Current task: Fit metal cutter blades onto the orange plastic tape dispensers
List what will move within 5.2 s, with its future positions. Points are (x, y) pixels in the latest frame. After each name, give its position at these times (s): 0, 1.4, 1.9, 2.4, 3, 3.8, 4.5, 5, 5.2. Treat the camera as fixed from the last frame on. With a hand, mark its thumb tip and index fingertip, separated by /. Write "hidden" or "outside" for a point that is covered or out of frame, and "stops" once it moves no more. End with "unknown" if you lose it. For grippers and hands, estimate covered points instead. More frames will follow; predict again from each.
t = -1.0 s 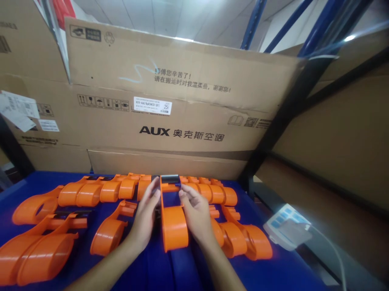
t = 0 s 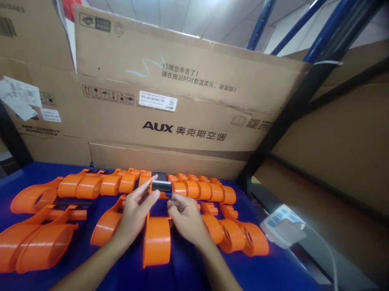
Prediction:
orange tape dispenser: (157, 234) hidden hidden (144, 245) (162, 246) (159, 245) (158, 247) (160, 250) (160, 253)
black plastic cutter guard: (162, 186) hidden hidden (152, 185) (161, 194) (158, 192) (157, 194) (160, 195) (160, 198)
small blue plastic clip: (166, 196) (160, 202) (171, 208) (175, 204) hidden hidden hidden hidden hidden
blue plastic end piece: hidden hidden hidden (163, 189) (173, 196) (169, 195) (169, 196) (171, 198) (172, 201)
right hand: (168, 200)/(166, 207) (166, 202)/(165, 207) (180, 217)/(177, 221) (181, 206)/(177, 207) (172, 203)/(172, 188) (170, 204)/(168, 187) (174, 207)/(169, 189) (171, 208)/(170, 191) (173, 209)/(171, 195)

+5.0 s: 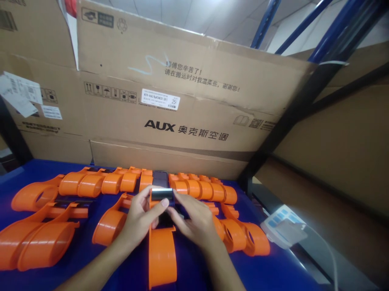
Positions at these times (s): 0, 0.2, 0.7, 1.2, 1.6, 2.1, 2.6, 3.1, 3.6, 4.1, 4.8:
orange tape dispenser: (162, 249) (162, 252) (152, 254) (156, 248) (158, 247) (160, 247) (161, 246) (156, 240) (160, 247) (162, 254) (165, 255)
black plastic cutter guard: (162, 194) (162, 198) (160, 198) (157, 194) (160, 194) (162, 196) (170, 199) (181, 186) (171, 213) hidden hidden
metal cutter blade: hidden hidden hidden hidden hidden (160, 190) (160, 191) (152, 186) (158, 190) (165, 196) (166, 195)
left hand: (168, 198)/(164, 195) (167, 198)/(166, 199) (163, 196)/(163, 197) (162, 194)/(159, 195) (163, 194)/(158, 197) (166, 196)/(162, 196) (166, 195)/(163, 197) (155, 190)/(155, 189) (161, 195)/(159, 195) (169, 201)/(167, 198) (171, 202)/(170, 200)
right hand: (173, 207)/(172, 190) (175, 209)/(173, 194) (182, 205)/(176, 195) (182, 197)/(176, 193) (180, 200)/(173, 195) (176, 201)/(169, 191) (174, 202)/(169, 195) (187, 191)/(184, 185) (166, 210)/(167, 212) (174, 198)/(172, 195) (177, 196)/(174, 196)

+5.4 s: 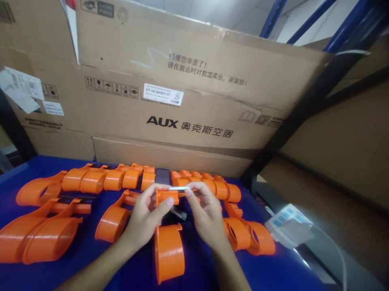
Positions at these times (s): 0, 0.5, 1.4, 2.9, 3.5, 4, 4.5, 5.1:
orange tape dispenser: (169, 246) (161, 243) (163, 222) hidden (249, 197) stops
orange tape dispenser: (52, 237) (52, 237) (52, 237) (52, 237) (52, 237) (68, 219) (82, 213) (186, 214)
metal cutter blade: (179, 188) (181, 200) hidden hidden hidden hidden hidden hidden
black plastic cutter guard: hidden hidden hidden (70, 208) (70, 208) (83, 203) (115, 156) (202, 173)
left hand: (166, 188)/(167, 183) (162, 189)/(163, 187) (146, 178)/(148, 173) (181, 215)/(181, 207) (137, 243)/(149, 230) (76, 237)/(84, 221) (107, 211)/(110, 195) (170, 187)/(173, 173)
right hand: (188, 188)/(186, 189) (184, 198)/(185, 203) (183, 204)/(179, 199) unknown

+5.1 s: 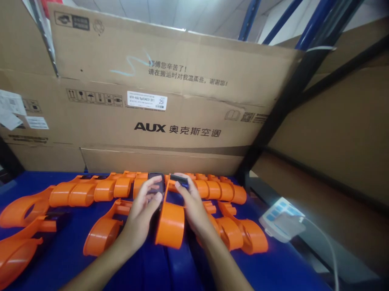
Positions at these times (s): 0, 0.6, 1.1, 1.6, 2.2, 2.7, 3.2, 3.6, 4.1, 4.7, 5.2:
orange tape dispenser: (171, 220) (149, 233) (153, 237) (152, 239) (152, 240) (144, 241) (136, 241) (143, 245) (154, 253) (148, 260) (148, 259)
black plastic cutter guard: (179, 179) (154, 183) (155, 190) (153, 191) (151, 191) (146, 189) (142, 186) (148, 192) (146, 201) (139, 204) (137, 204)
small blue plastic clip: hidden (163, 192) (165, 197) (164, 198) (164, 197) (160, 203) (171, 211) hidden hidden hidden hidden
blue plastic end piece: hidden hidden hidden hidden hidden hidden (157, 187) (163, 192) (167, 200) (165, 206) (164, 205)
left hand: (156, 193)/(160, 179) (147, 191)/(147, 179) (153, 193)/(151, 178) stops
right hand: (176, 181)/(175, 175) (163, 198)/(164, 199) (164, 201)/(164, 209) (168, 202)/(170, 213) (168, 201)/(169, 213) (169, 201)/(165, 198) (178, 223)/(177, 223) (175, 205)/(174, 206) (167, 205)/(164, 191) (166, 209)/(161, 194) (165, 209)/(160, 192)

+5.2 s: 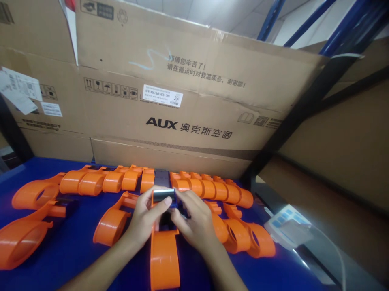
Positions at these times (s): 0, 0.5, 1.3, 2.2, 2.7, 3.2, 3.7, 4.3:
orange tape dispenser: (165, 252) (165, 246) (166, 250) (164, 254) (165, 251) (165, 252) (161, 253) (153, 246)
black plastic cutter guard: (163, 196) (162, 190) (163, 192) (165, 195) (164, 193) (167, 195) (175, 200) (178, 193)
metal cutter blade: hidden hidden hidden hidden hidden hidden (163, 190) (157, 184)
blue plastic end piece: (175, 201) (172, 194) (173, 196) (194, 196) (191, 201) hidden hidden hidden
left hand: (171, 197)/(169, 196) (168, 190)/(167, 193) (170, 193)/(171, 191) (171, 197)/(170, 195) (171, 197)/(170, 193) (170, 192)/(172, 194) (167, 191)/(171, 195) (155, 183)/(163, 193)
right hand: (176, 205)/(172, 188) (178, 204)/(171, 186) (179, 205)/(172, 191) (196, 193)/(193, 196) (189, 198)/(187, 195) (186, 195)/(182, 191) (176, 204)/(170, 194) (185, 197)/(180, 191)

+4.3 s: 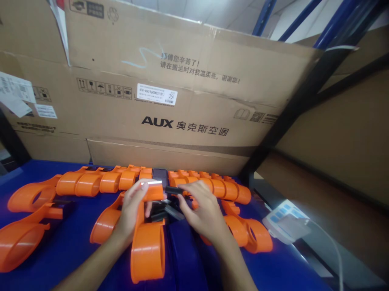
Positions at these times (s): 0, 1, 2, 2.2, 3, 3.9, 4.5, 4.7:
orange tape dispenser: (148, 244) (154, 253) (157, 253) (153, 249) (151, 245) (170, 207) (76, 213) (66, 226)
metal cutter blade: (153, 183) (160, 190) (171, 192) (181, 185) (174, 208) hidden hidden hidden
left hand: (150, 181)/(159, 191) (160, 190)/(165, 190) (164, 194)/(163, 192) (157, 189)/(158, 188) (153, 185)/(154, 184) (175, 238)/(160, 178) (74, 235)/(88, 196) (59, 247)/(81, 209)
right hand: (181, 195)/(176, 189) (177, 195)/(171, 191) (177, 191)/(176, 191) (189, 185)/(187, 186) (182, 210)/(179, 211) (174, 218)/(175, 190) (190, 195)/(175, 190) (196, 192)/(179, 191)

